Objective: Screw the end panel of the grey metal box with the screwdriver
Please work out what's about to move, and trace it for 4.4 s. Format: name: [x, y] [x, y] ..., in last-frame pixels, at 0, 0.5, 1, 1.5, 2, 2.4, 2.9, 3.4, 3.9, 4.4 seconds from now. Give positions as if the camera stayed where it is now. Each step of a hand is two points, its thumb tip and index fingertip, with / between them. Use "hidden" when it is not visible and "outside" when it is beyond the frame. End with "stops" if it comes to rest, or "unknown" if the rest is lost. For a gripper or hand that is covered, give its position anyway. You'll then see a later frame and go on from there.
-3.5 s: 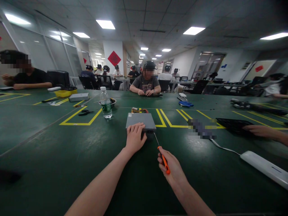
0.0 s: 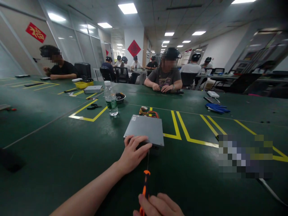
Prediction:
orange and black screwdriver: hidden [142, 179] [144, 184] [144, 184] [146, 182] stops
left hand: [146, 148]/[151, 145] [146, 148]/[151, 138] stops

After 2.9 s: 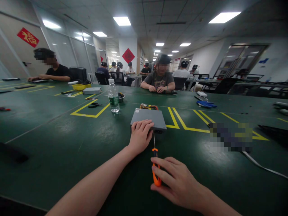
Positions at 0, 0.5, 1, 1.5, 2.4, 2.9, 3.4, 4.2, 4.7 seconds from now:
orange and black screwdriver: [155, 157] [158, 156] [158, 155] [157, 155] [173, 156] [175, 153] [170, 155] stops
right hand: [155, 185]/[152, 170] [156, 187]/[156, 169] [157, 183]/[156, 166] [158, 183]/[155, 164] [172, 166]/[166, 163] [175, 163]/[169, 159] [168, 185]/[166, 160] [170, 184]/[163, 163] [173, 183]/[168, 163]

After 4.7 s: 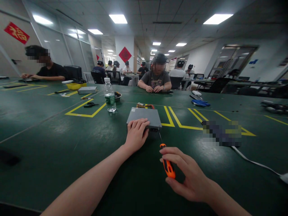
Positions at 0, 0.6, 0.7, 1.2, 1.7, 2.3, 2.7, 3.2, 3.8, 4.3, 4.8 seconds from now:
orange and black screwdriver: [165, 152] [162, 153] [161, 153] [164, 155] [166, 154] [170, 155] [169, 156] [166, 157] [163, 156] [164, 156] [156, 157]
right hand: [167, 179]/[162, 160] [165, 182]/[156, 165] [164, 182]/[156, 165] [166, 183]/[157, 170] [166, 176]/[167, 143] [168, 151]/[167, 154] [166, 150]/[165, 155] [164, 149]/[161, 153] [163, 148]/[158, 150] [163, 150]/[157, 153] [156, 148]/[149, 154]

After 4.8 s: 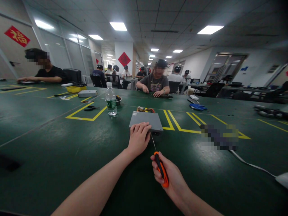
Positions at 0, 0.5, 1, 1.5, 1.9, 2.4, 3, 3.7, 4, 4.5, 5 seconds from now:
orange and black screwdriver: [158, 160] [159, 159] [156, 154] [158, 154] [154, 156] stops
left hand: [149, 134]/[152, 127] [150, 135]/[153, 128] [152, 135]/[154, 136] [149, 135]/[153, 128] stops
right hand: [158, 152]/[152, 158] [155, 152]/[155, 157] [159, 172]/[153, 155] [155, 180]/[154, 175] [155, 182]/[150, 176] [157, 180]/[153, 172] [157, 185]/[152, 166] [156, 186]/[154, 166] [157, 185]/[152, 165] stops

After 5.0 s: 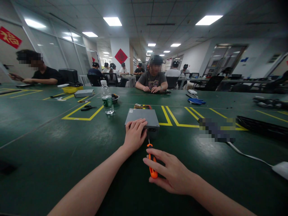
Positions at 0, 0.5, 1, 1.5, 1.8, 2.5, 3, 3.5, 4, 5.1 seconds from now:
orange and black screwdriver: [151, 152] [154, 152] [153, 150] [152, 151] [153, 153] [154, 153] [166, 150] [165, 150] [164, 152] [162, 153]
right hand: [151, 180]/[147, 161] [156, 167]/[149, 159] [155, 174]/[150, 159] [156, 177]/[149, 162] [155, 181]/[152, 167] [160, 171]/[152, 165] [168, 165]/[164, 160] [169, 169]/[162, 160] [164, 178]/[164, 163] [163, 182]/[159, 160]

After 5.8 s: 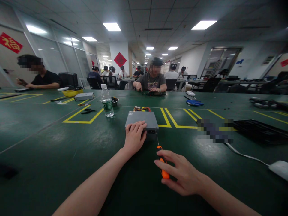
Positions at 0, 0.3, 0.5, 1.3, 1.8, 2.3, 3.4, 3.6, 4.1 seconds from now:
orange and black screwdriver: [161, 154] [161, 154] [161, 153] [162, 153] [160, 154] [164, 153] [153, 155] [153, 156] [158, 153]
right hand: [164, 181]/[156, 163] [162, 183]/[160, 163] [164, 180]/[156, 164] [165, 179]/[160, 161] [163, 182]/[158, 163] [166, 179]/[163, 163] [156, 180]/[152, 170] [156, 179]/[152, 170] [160, 169]/[158, 169]

